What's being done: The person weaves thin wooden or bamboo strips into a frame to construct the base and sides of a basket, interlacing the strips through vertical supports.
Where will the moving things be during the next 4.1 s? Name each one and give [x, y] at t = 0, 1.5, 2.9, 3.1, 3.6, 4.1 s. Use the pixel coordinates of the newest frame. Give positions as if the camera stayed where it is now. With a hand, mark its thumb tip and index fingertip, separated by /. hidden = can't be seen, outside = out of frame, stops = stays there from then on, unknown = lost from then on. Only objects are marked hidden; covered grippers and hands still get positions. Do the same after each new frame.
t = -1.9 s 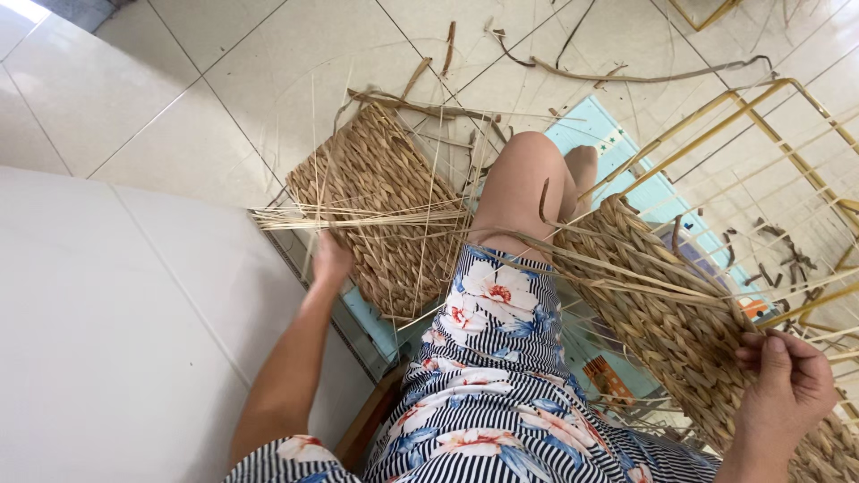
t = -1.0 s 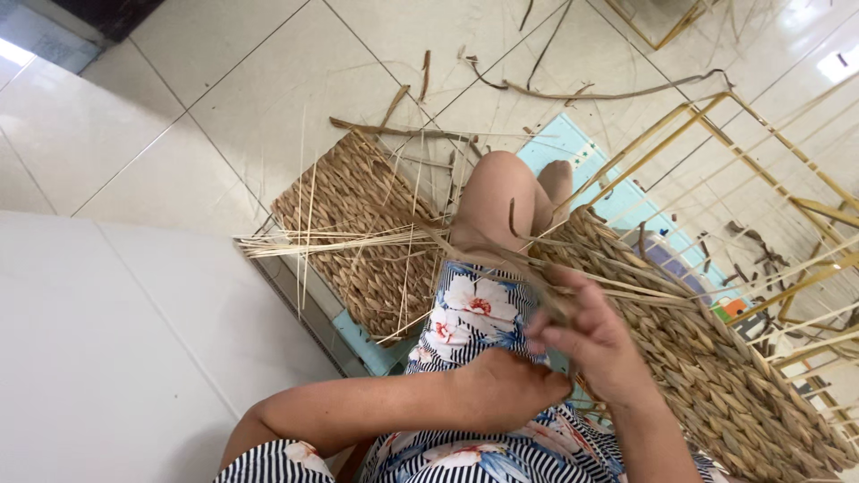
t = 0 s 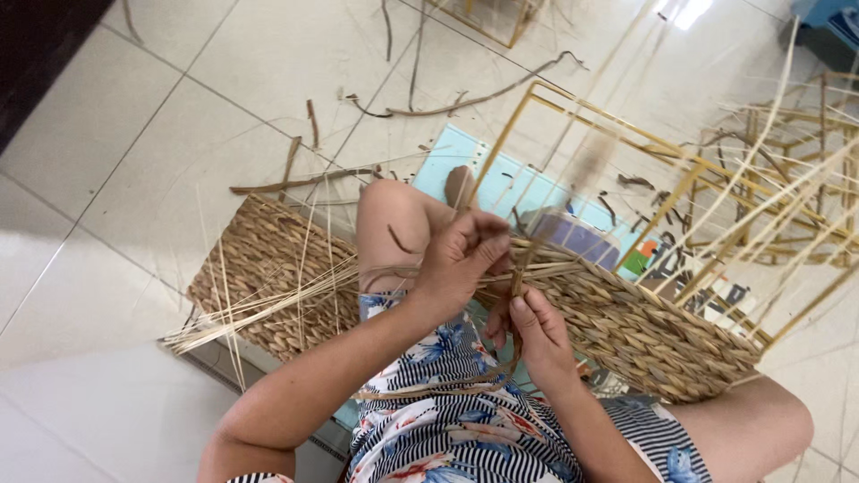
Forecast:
partly woven basket with gold frame: [638, 255] [638, 255] [617, 257] [615, 259] [605, 260] [603, 256]
thin dried water hyacinth strand: [515, 322] [527, 265] [545, 250] [550, 249] [449, 244] [456, 240]
left hand: [505, 230]/[505, 215] [521, 283]/[522, 278] [541, 243]/[542, 234] [540, 247]/[544, 243] [552, 249]/[555, 245] [522, 275]/[537, 249]
right hand: [519, 300]/[495, 295] [552, 258]/[553, 249] [579, 250]/[574, 242] [580, 249]/[582, 236] [564, 272]/[571, 255] [568, 233]/[566, 235]

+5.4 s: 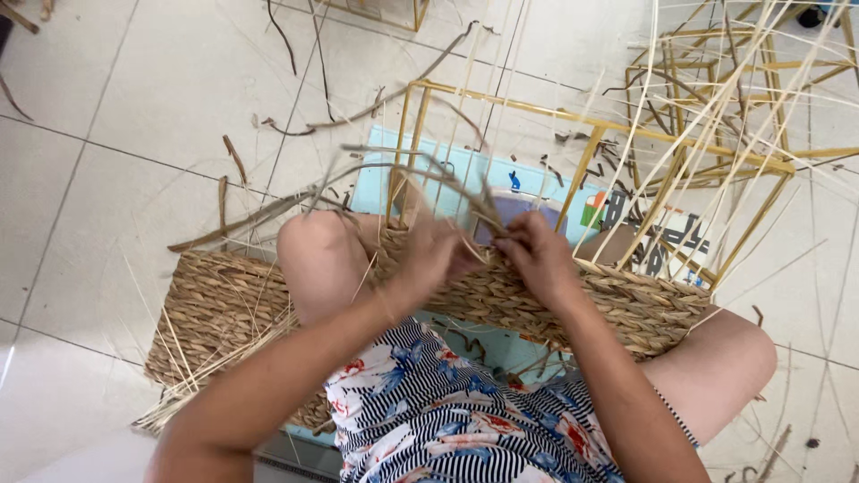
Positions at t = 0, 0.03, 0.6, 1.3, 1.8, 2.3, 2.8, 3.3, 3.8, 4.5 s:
thin dried water hyacinth strand: [436, 177] [436, 188] [381, 232] [469, 235] [428, 207] [419, 177] [414, 190] [444, 260] [446, 256] [451, 257]
left hand: [473, 227]/[482, 240] [471, 229]/[482, 243] [465, 259]/[458, 241] [460, 230]/[450, 227] [410, 215]/[405, 198] [459, 243]/[452, 248] [464, 242]/[482, 238] [452, 217]/[465, 203] [436, 242]/[444, 237] [438, 276]/[436, 259]
right hand: [501, 242]/[504, 230] [498, 239]/[501, 228] [494, 223]/[491, 217] [490, 227]/[499, 218] [472, 239]/[481, 233] [479, 242]/[491, 239] [473, 239]/[478, 227] [473, 244]/[471, 237] [475, 239]/[474, 230] [477, 228]/[477, 223]

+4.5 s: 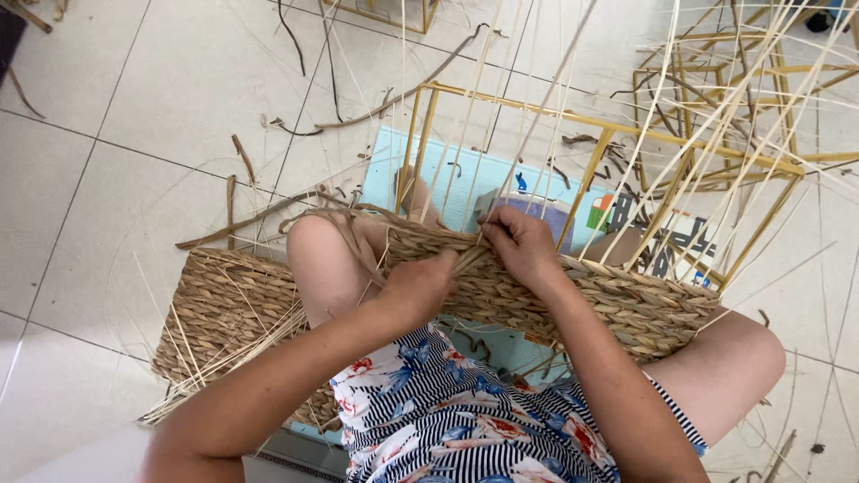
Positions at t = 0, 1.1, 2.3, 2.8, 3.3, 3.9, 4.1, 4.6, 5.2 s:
thin dried water hyacinth strand: [459, 258] [426, 188] [423, 274] [375, 229] [382, 215] [391, 198] [379, 225] [390, 202] [363, 208]
left hand: [447, 277]/[445, 259] [440, 258]/[443, 233] [410, 202]/[422, 168] [436, 262]/[442, 231] [422, 240]/[426, 230] [426, 238]/[429, 237] [444, 214]/[443, 214] [413, 214]/[424, 179] [322, 180]/[317, 163]
right hand: [486, 228]/[485, 223] [467, 236]/[474, 230] [467, 242]/[462, 231] [470, 232]/[466, 223] [444, 238]/[449, 227] [448, 234]/[454, 230] [454, 240]/[459, 234] [444, 238]/[439, 225] [440, 237]/[444, 236]

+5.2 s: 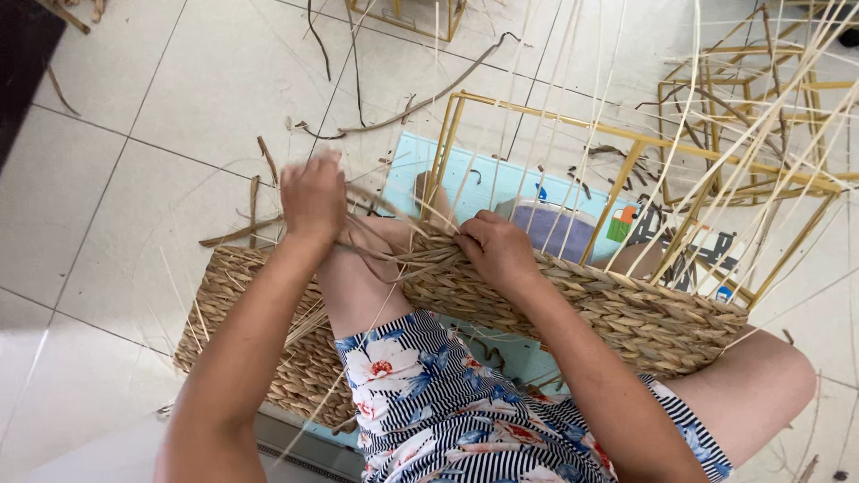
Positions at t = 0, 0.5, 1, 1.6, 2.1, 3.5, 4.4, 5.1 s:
thin dried water hyacinth strand: [383, 208] [375, 248] hidden hidden hidden hidden hidden hidden
left hand: [343, 179]/[338, 162] [325, 198]/[330, 198] [430, 233]/[435, 229] [431, 256]/[435, 245] [417, 240]/[420, 238] [416, 241]/[429, 226] [404, 235]/[406, 231] [380, 214]/[377, 214]
right hand: [459, 239]/[463, 238] [485, 190]/[490, 198] [470, 234]/[470, 227] [467, 228]/[467, 230] [443, 241]/[451, 231] [430, 234]/[439, 226] [444, 220]/[443, 221] [430, 229]/[435, 222]

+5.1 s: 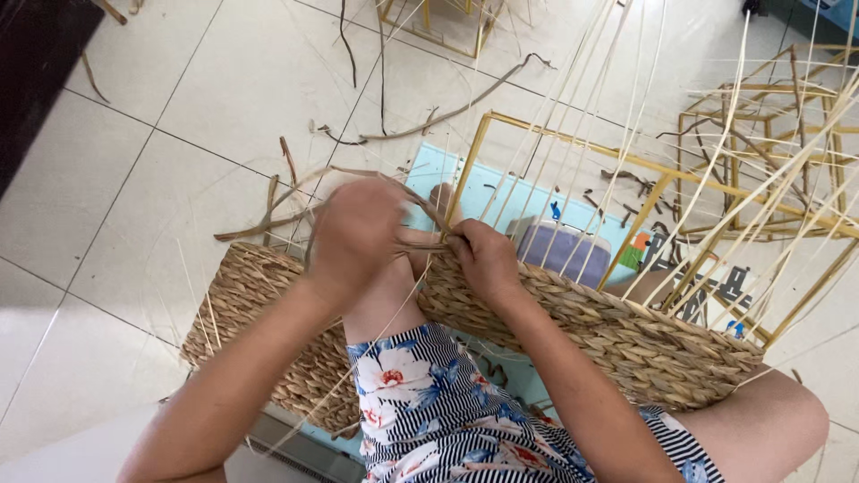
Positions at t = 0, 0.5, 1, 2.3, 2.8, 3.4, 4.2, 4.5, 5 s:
partly woven basket with gold frame: [611, 282] [614, 278] [615, 277] [613, 271] [610, 273] [625, 269] [612, 254] [643, 260] [633, 256]
left hand: [408, 216]/[404, 216] [444, 219]/[439, 217] [447, 228]/[455, 228] [412, 209]/[408, 207] [379, 208]/[377, 208] [324, 192]/[317, 178] [238, 228]/[227, 238] [306, 245]/[304, 246] [296, 232]/[296, 228]
right hand: [451, 235]/[456, 229] [457, 236]/[460, 231] [453, 231]/[461, 232] [457, 245]/[459, 213] [458, 245]/[465, 208] [460, 247]/[464, 211] [505, 272]/[508, 239] [557, 302]/[562, 277] [531, 288]/[530, 272]

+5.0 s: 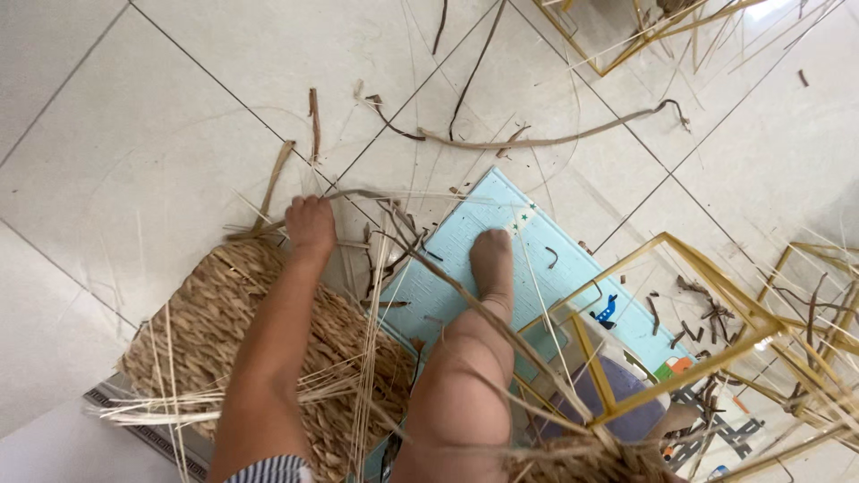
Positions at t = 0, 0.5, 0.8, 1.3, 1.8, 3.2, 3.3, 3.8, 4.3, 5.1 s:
partly woven basket with gold frame: [685, 382] [666, 375] [666, 375] [666, 375] [666, 375] [684, 385] [684, 383] [682, 384] [681, 376] [675, 375]
thick dried water hyacinth strand: [315, 204] [399, 313] [577, 306] [821, 337] [624, 267] outside outside outside outside outside
left hand: [321, 216]/[322, 208] [367, 170]/[329, 74] [547, 241]/[551, 157] [562, 340]/[535, 326] [565, 334]/[558, 320] [573, 469]/[564, 452] [567, 448]/[561, 431] [570, 399]/[570, 382] [558, 353]/[563, 342] [557, 360]/[558, 353]
right hand: [620, 458]/[628, 438] [570, 386]/[585, 350] [589, 453]/[593, 438] [658, 413]/[656, 400] [581, 392]/[591, 374] [624, 439]/[616, 423] [620, 437]/[609, 425] [621, 480]/[607, 462] [611, 477]/[598, 460] [596, 480]/[579, 453]

